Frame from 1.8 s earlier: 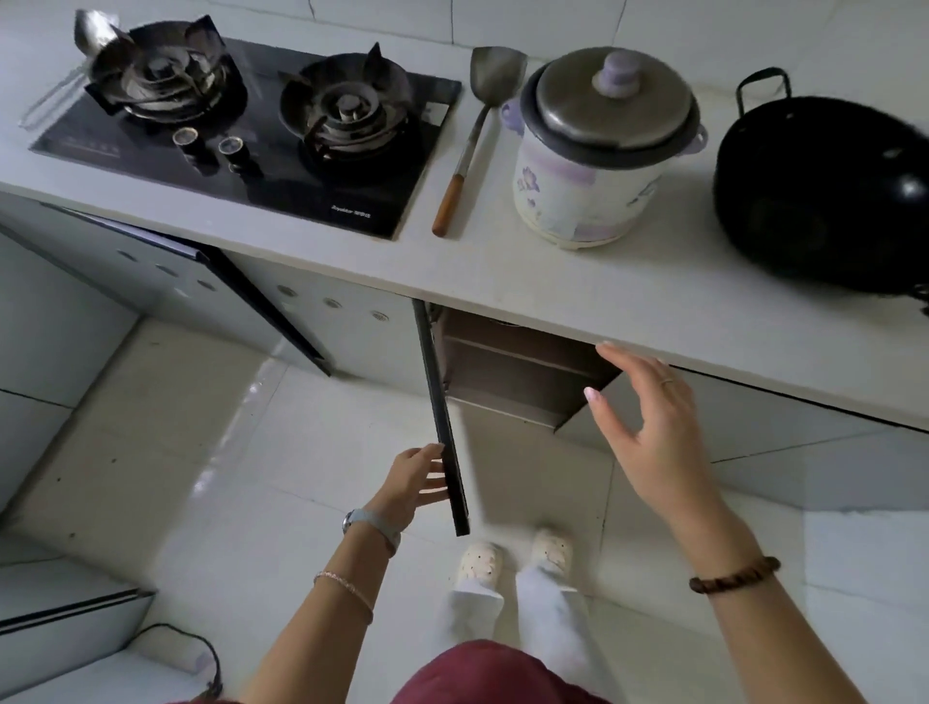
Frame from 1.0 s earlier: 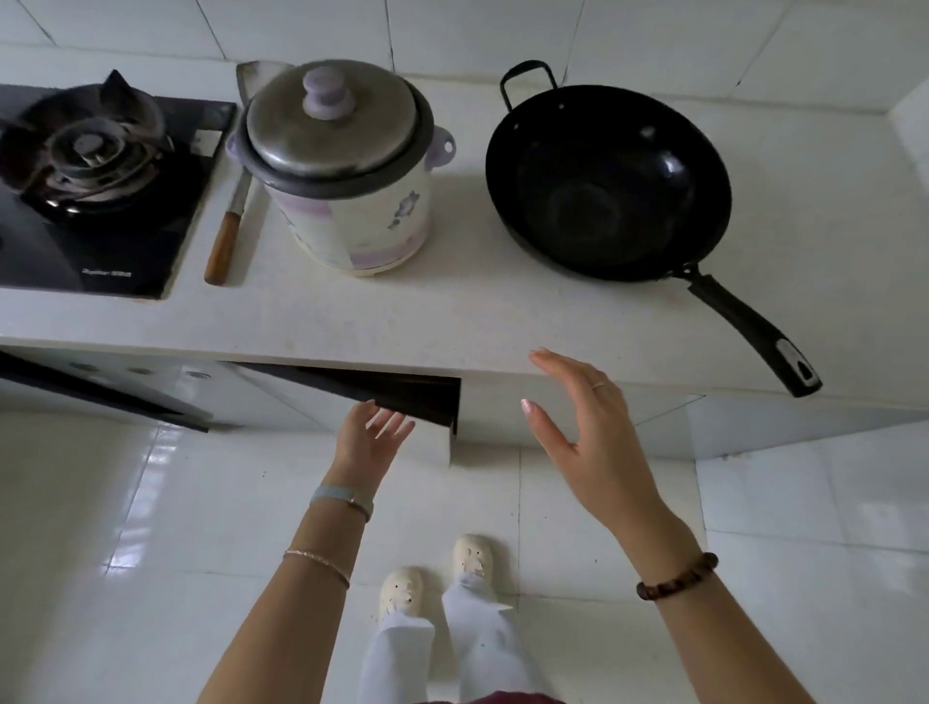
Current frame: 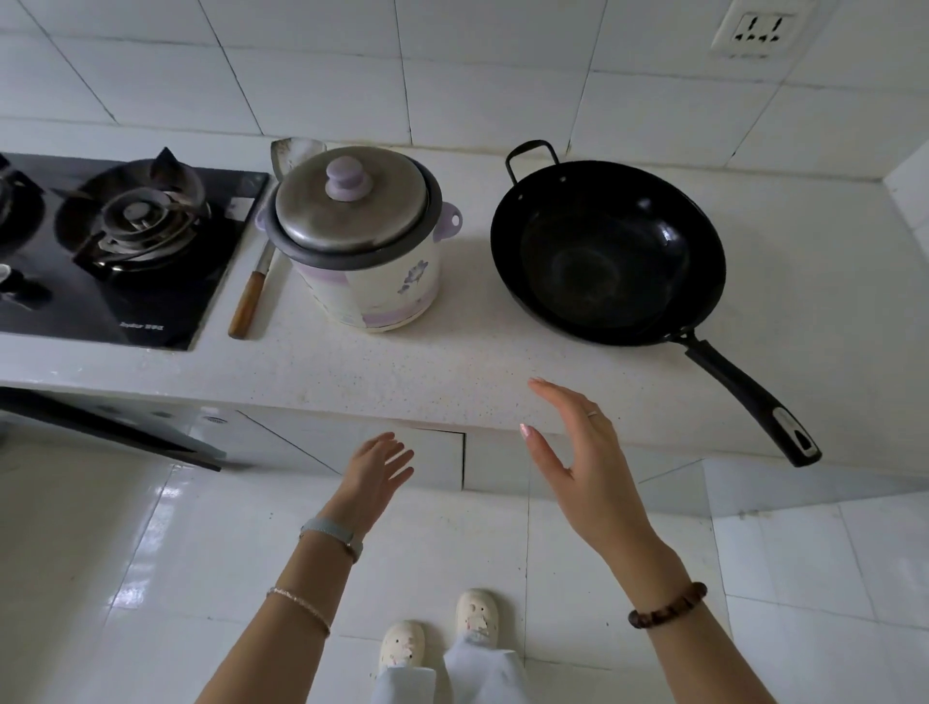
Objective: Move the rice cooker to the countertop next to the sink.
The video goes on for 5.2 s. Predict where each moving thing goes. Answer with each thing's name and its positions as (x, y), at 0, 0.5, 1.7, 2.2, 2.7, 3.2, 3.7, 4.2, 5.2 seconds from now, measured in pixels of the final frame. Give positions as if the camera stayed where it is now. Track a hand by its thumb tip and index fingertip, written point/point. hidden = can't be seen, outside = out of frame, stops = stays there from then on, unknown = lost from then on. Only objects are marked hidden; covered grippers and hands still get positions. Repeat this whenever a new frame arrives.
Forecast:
white and purple rice cooker with steel lid: (360, 237) (360, 237) (362, 232) (366, 235) (308, 232) (48, 331) outside outside outside
left hand: (392, 444)/(399, 437) (268, 394)/(297, 383) (256, 203)/(268, 216) (261, 199)/(271, 229) (173, 217)/(187, 248) outside outside outside outside
right hand: (526, 429)/(531, 382) (475, 355)/(480, 320) (458, 201)/(468, 205) (460, 207)/(454, 231) (409, 170)/(406, 203) (157, 214)/(174, 250) outside outside outside

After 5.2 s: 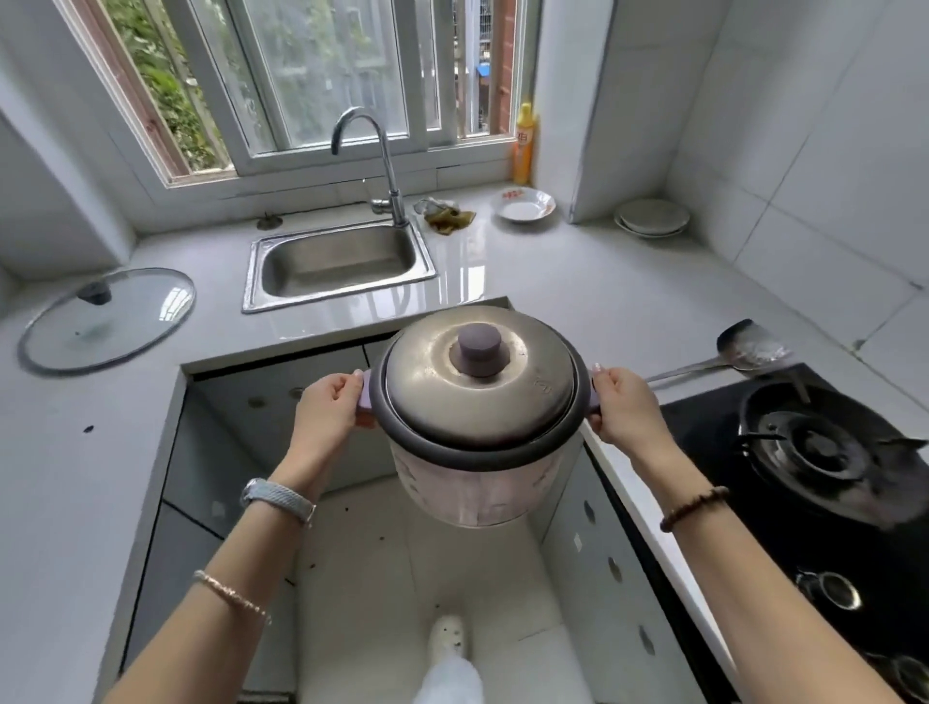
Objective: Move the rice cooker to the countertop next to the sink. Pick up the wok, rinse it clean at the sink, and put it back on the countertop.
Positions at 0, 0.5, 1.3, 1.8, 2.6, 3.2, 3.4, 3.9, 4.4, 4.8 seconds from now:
white and purple rice cooker with steel lid: (479, 411) (539, 329) (630, 301) (638, 294) (660, 286) (663, 276) (659, 276) (659, 276) (659, 276) hidden
left hand: (359, 370)/(373, 404) (452, 269)/(454, 290) (566, 245)/(569, 259) (581, 239)/(585, 248) (607, 231)/(611, 240) (612, 225)/(610, 230) (610, 209)/(613, 201) (656, 238)/(671, 224) (812, 348)/(850, 328) outside
right hand: (597, 363)/(593, 399) (652, 310)/(635, 334) (729, 298)/(710, 309) (723, 294)/(707, 302) (744, 286)/(728, 293) (744, 273)/(744, 282) (748, 253)/(761, 248) (771, 298)/(816, 286) outside unknown

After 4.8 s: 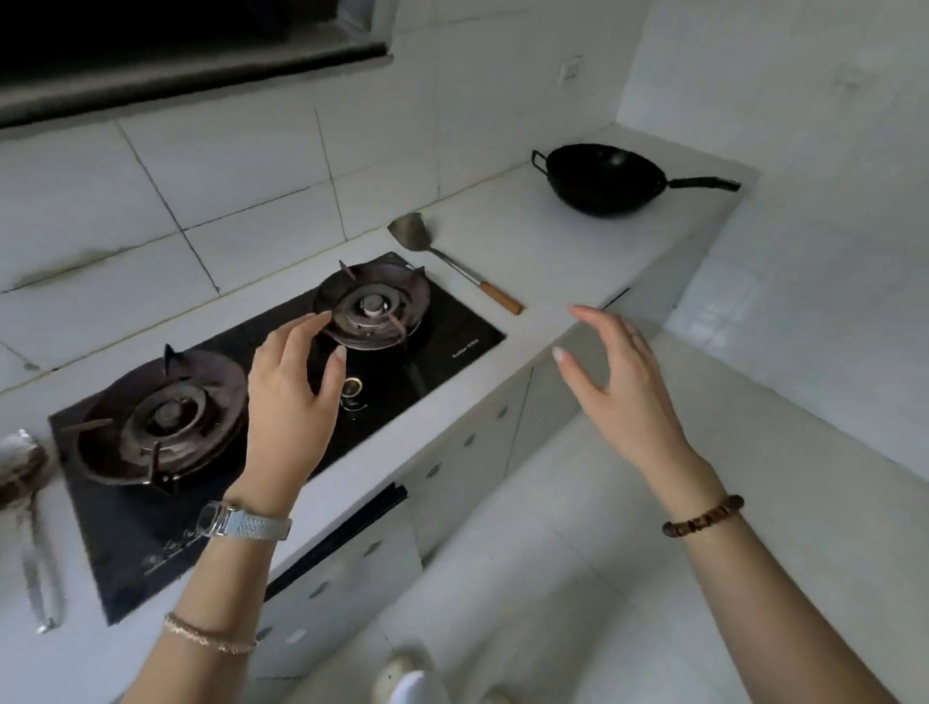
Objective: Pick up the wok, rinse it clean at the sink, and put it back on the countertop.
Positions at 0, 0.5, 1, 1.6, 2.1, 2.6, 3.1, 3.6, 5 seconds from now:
left hand: (339, 352)/(325, 318) (552, 284)/(552, 260) (664, 221)/(667, 203) (758, 187)/(756, 170) (742, 173)/(737, 158) (721, 129)/(715, 118) (697, 138)/(689, 134) (689, 187)/(687, 198) (687, 178)/(695, 177)
right hand: (562, 351)/(572, 309) (740, 328)/(754, 299) (834, 265)/(858, 244) (914, 217)/(927, 198) (859, 178)/(861, 165) (798, 129)/(796, 118) (735, 145)/(726, 135) (713, 182)/(701, 185) (702, 189)/(709, 192)

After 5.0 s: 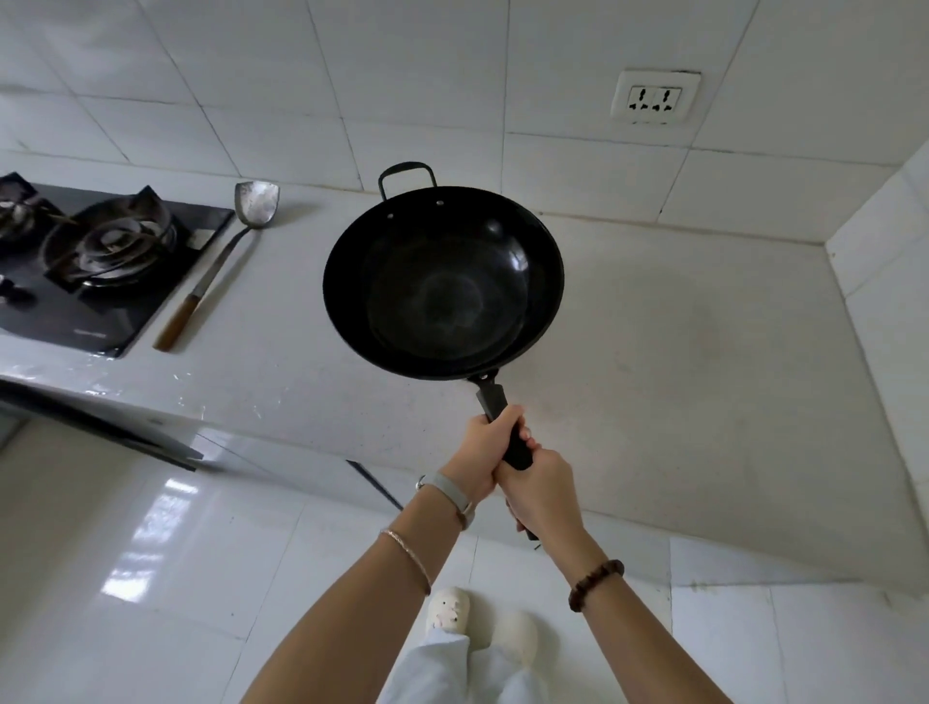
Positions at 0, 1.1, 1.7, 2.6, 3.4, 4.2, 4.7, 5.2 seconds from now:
black wok with long handle: (443, 283) outside outside outside outside outside outside outside
left hand: (528, 418)/(522, 428) outside outside outside outside outside outside outside
right hand: (497, 456)/(503, 474) outside outside outside outside outside outside outside

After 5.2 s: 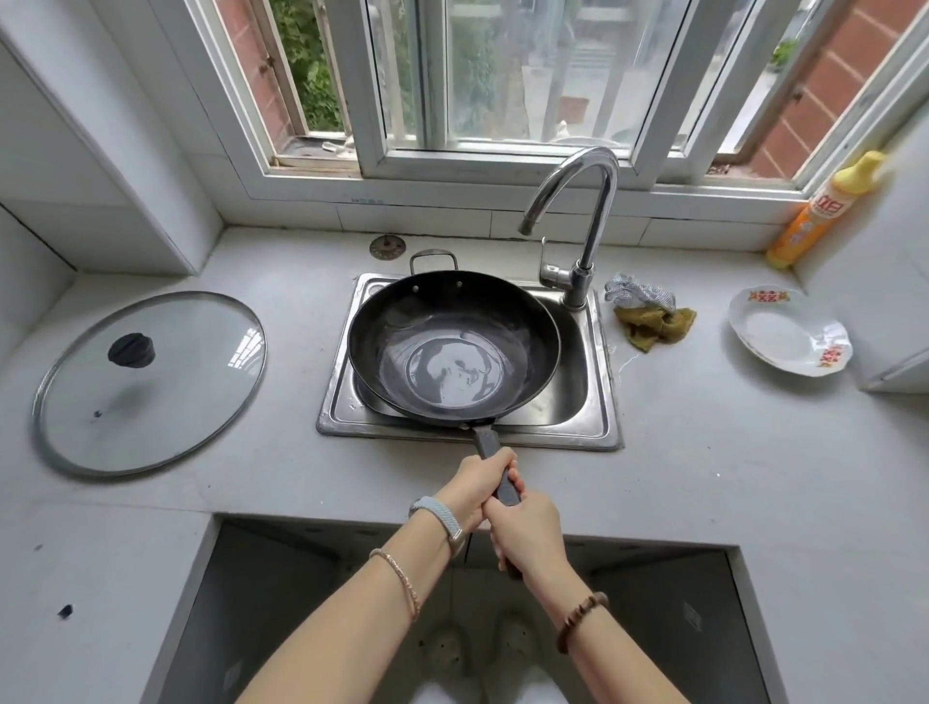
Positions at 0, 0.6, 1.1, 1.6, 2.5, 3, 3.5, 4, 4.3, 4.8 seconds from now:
left hand: (516, 467)/(512, 468) (520, 464)/(522, 476) (491, 462)/(497, 470) (433, 385)/(438, 361) (417, 305)/(413, 280) (397, 317)/(392, 294) (401, 338)/(396, 313) (447, 419)/(441, 416) (484, 454)/(483, 470) (506, 474)/(489, 489)
right hand: (489, 503)/(488, 509) (490, 508)/(492, 514) (482, 495)/(504, 490) (530, 406)/(546, 373) (549, 268)/(552, 236) (531, 265)/(529, 236) (539, 292)/(536, 284) (510, 440)/(516, 443) (482, 493)/(488, 498) (481, 511)/(473, 524)

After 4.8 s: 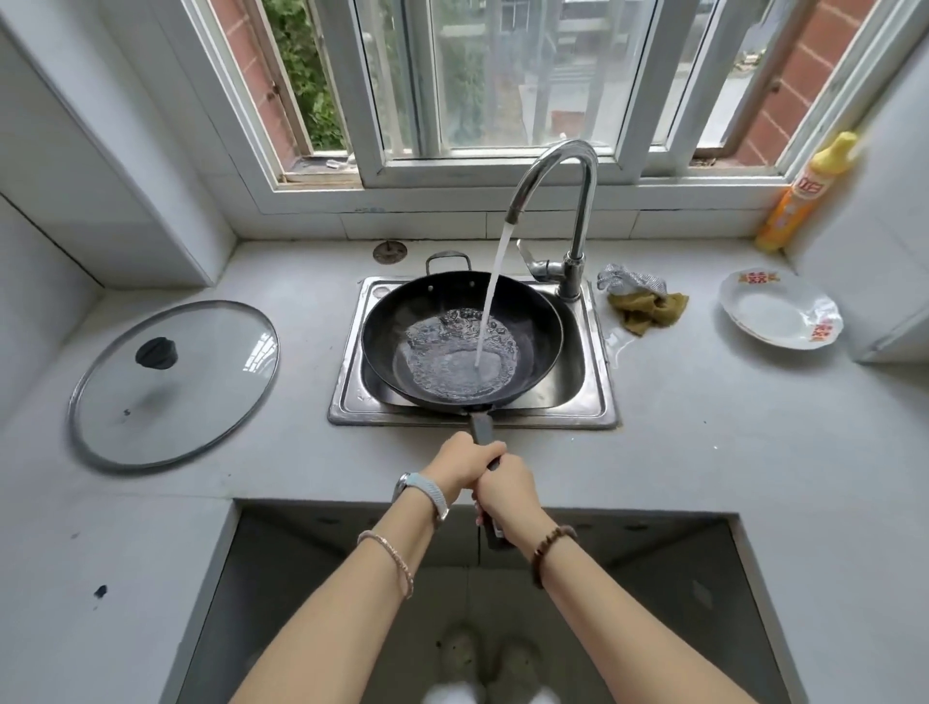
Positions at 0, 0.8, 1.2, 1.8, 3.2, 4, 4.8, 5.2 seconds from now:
black wok with long handle: (463, 341) (473, 342) (468, 349) (466, 361) (460, 369) stops
left hand: (504, 445)/(489, 459) (483, 494)/(460, 500) (487, 457)/(461, 483) (491, 527)/(463, 543) (494, 483)/(461, 508) (495, 506)/(463, 532) (490, 525)/(457, 545) (493, 490)/(459, 518)
right hand: (482, 479)/(474, 490) (449, 529)/(440, 530) (451, 495)/(439, 508) (445, 558)/(436, 561) (441, 524)/(430, 539) (443, 547)/(432, 555) (431, 563)/(423, 566) (440, 529)/(426, 545)

